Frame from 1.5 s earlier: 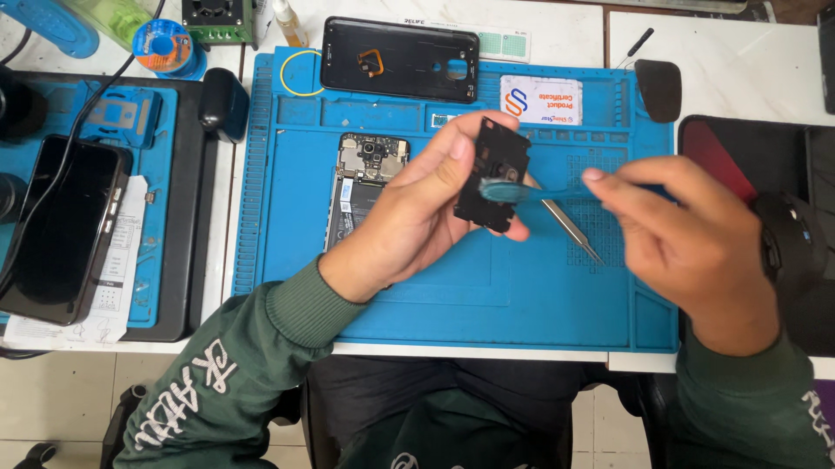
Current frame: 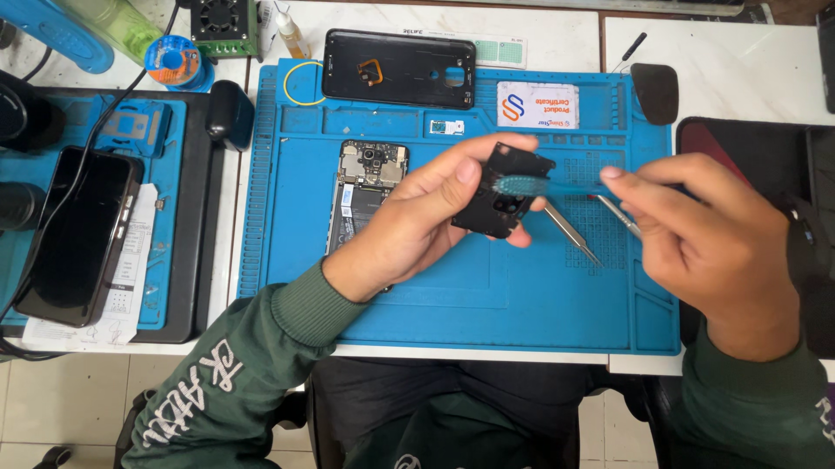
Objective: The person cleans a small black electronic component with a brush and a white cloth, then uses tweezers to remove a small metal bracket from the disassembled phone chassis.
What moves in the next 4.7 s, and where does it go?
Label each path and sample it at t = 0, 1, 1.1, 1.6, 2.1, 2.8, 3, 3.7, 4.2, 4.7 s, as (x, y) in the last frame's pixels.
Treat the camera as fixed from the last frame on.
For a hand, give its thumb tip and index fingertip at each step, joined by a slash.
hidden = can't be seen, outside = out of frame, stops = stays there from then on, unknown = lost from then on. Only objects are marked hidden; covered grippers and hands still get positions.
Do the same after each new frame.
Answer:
black plastic phone camera cover plate: (501, 191) (490, 185) (485, 182) (480, 192) (479, 180) (495, 196) (499, 200) (486, 189) stops
blue toothbrush: (587, 190) (562, 224) (588, 192) (579, 179) (694, 141) (698, 158) stops
left hand: (472, 158)/(531, 150) (459, 148)/(521, 135) (456, 144)/(517, 136) (459, 148)/(518, 145) (464, 135)/(508, 140) (488, 153)/(529, 167) (490, 155)/(530, 170) (476, 142)/(518, 154) stops
right hand: (644, 183)/(618, 169) (632, 196)/(594, 194) (629, 191)/(604, 191) (617, 192)/(588, 185) (786, 168)/(811, 157) unknown

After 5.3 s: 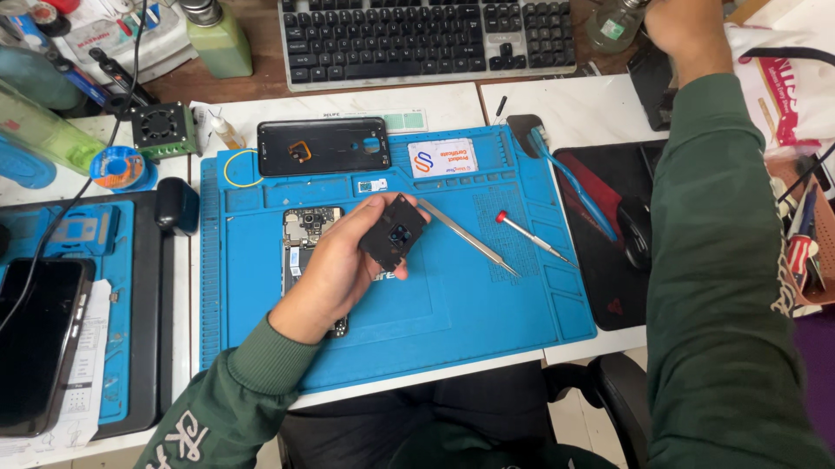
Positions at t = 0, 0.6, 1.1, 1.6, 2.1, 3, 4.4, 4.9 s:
black plastic phone camera cover plate: (393, 233) (393, 232) (388, 232) (396, 234) (400, 239) (398, 239) (403, 231) (414, 241)
white cleaning cloth: hidden hidden (537, 134) (442, 210) (462, 193) (466, 196) (459, 227) (451, 236)
left hand: (374, 199)/(413, 202) (373, 197)/(413, 199) (362, 193)/(406, 193) (370, 194)/(419, 201) (377, 201)/(419, 205) (377, 203)/(415, 205) (379, 207)/(411, 196) (397, 217)/(427, 207)
right hand: (661, 3)/outside (655, 2)/(660, 1) (525, 109)/(527, 115) (444, 251)/(429, 243) (421, 264)/(403, 240) (434, 258)/(397, 245) (454, 224)/(458, 222) (430, 249)/(430, 233)

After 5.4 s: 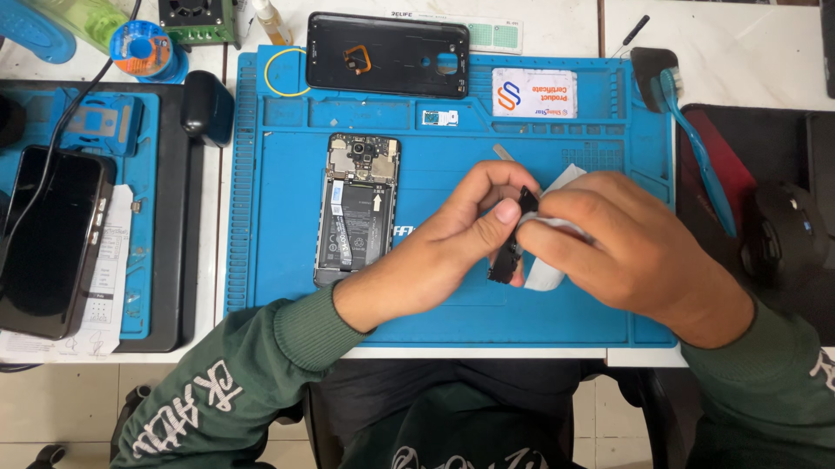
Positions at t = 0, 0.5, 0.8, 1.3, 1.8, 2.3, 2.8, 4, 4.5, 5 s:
black plastic phone camera cover plate: (513, 236) (511, 233) (508, 235) (500, 218) (501, 214) (509, 200) (512, 211) (499, 202) (498, 213) (491, 217)
white cleaning cloth: (551, 237) (549, 237) (544, 234) (545, 211) (544, 225) (557, 243) (546, 221) (636, 149) (553, 198) (549, 207)
left hand: (509, 204)/(537, 198) (506, 202)/(531, 198) (506, 201)/(532, 199) (485, 176)/(520, 175) (480, 178)/(512, 170) (476, 173)/(499, 146) (482, 178)/(515, 159) (462, 164)/(506, 148) (477, 173)/(508, 152) (470, 176)/(510, 164)
right hand: (539, 235)/(526, 228) (531, 241)/(518, 229) (529, 249)/(521, 240) (502, 261)/(507, 235) (507, 243)/(504, 217) (550, 220)/(536, 214) (537, 228)/(528, 222) (629, 156)/(652, 113) (530, 267)/(525, 212) (520, 311)/(503, 229)

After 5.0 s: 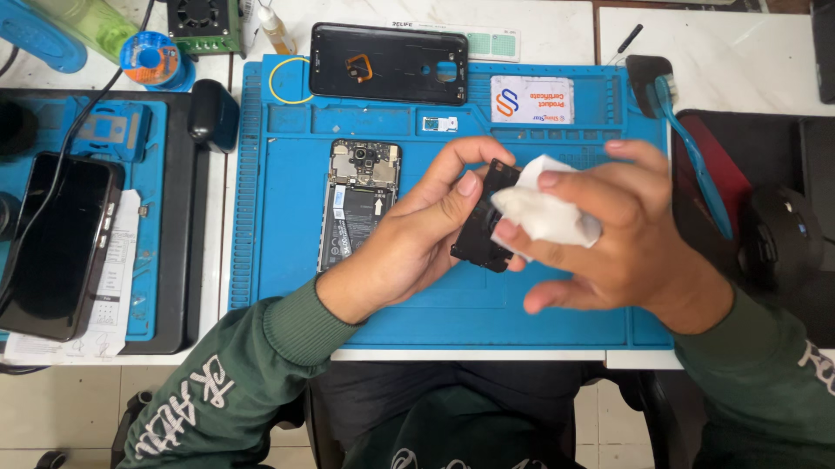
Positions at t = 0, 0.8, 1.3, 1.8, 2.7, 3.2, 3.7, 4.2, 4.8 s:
black plastic phone camera cover plate: (488, 218) (493, 239) (489, 245) (487, 235) (488, 250) (494, 236) (516, 217) stops
white cleaning cloth: (545, 208) (654, 151) (558, 257) (553, 254) (537, 248) (643, 263) (562, 207) (551, 221) (539, 217)
left hand: (467, 177)/(506, 166) (471, 189)/(517, 193) (485, 188)/(526, 190) (485, 183)/(527, 180) (496, 190)/(532, 185) (478, 186)/(522, 186) (491, 198)/(517, 177) (493, 204)/(516, 180) (492, 203)/(512, 187)
right hand: (518, 310)/(500, 230) (594, 193)/(626, 161) (517, 275)/(530, 233) (523, 259)/(537, 206) (506, 271)/(535, 209) (574, 266)/(573, 235) (552, 223)/(564, 175) (538, 235)/(551, 177) (525, 225)/(529, 194)

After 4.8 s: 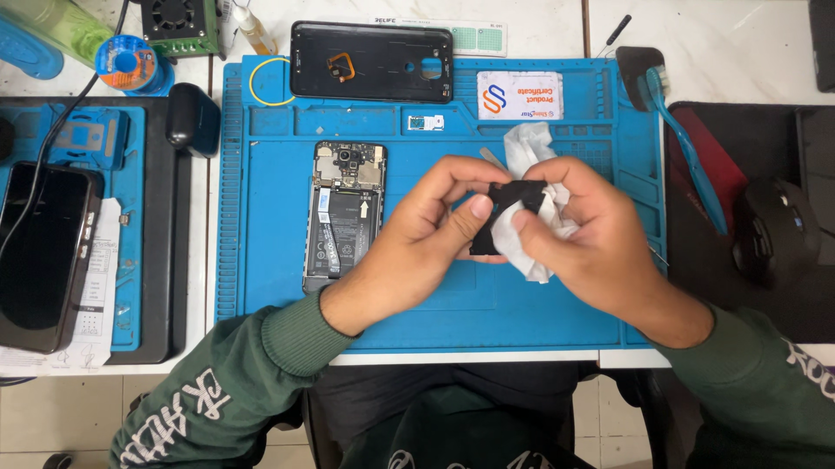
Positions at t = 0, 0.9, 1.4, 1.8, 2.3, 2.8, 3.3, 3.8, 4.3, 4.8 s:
black plastic phone camera cover plate: (506, 212) (513, 210) (514, 204) (504, 203) (502, 219) (500, 206) (494, 218) (507, 213) (504, 223) (500, 228)
white cleaning cloth: (532, 215) (534, 214) (526, 217) (538, 208) (561, 201) (533, 202) (527, 218) (521, 221) (526, 220) (531, 214)
left hand: (482, 202)/(503, 185) (496, 203)/(514, 184) (491, 200)/(508, 184) (480, 195)/(500, 178) (472, 189)/(494, 169) (480, 195)/(487, 174) (486, 200)/(500, 186) (494, 205)/(504, 199) stops
right hand: (518, 224)/(521, 192) (521, 220)/(517, 190) (516, 221)/(514, 185) (515, 219)/(508, 177) (563, 202)/(544, 170) (515, 225)/(536, 172) (505, 221)/(516, 179) (497, 235)/(516, 188) (495, 243)/(518, 180) (500, 238)/(522, 180)

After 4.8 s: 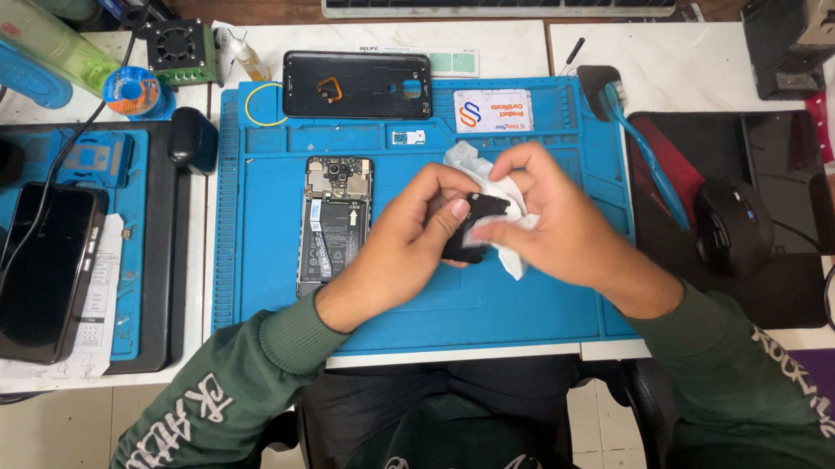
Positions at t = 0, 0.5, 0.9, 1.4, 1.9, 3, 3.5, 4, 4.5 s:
white cleaning cloth: (498, 211) (505, 212) (502, 213) (494, 208) (485, 218) (485, 206) (495, 224) (503, 234) (514, 190)
left hand: (462, 208)/(475, 198) (462, 202)/(472, 197) (465, 207)/(473, 197) (465, 207)/(475, 195) (469, 214)/(479, 200) (467, 204)/(479, 188) (468, 217)/(479, 203) (466, 214)/(481, 202) (448, 190)/(457, 178)
right hand: (474, 234)/(488, 181) (483, 232)/(492, 183) (473, 226)/(488, 178) (467, 243)/(482, 181) (464, 244)/(476, 190) (467, 240)/(484, 177) (468, 253)/(480, 183) (474, 239)/(482, 191) (515, 175)/(504, 174)

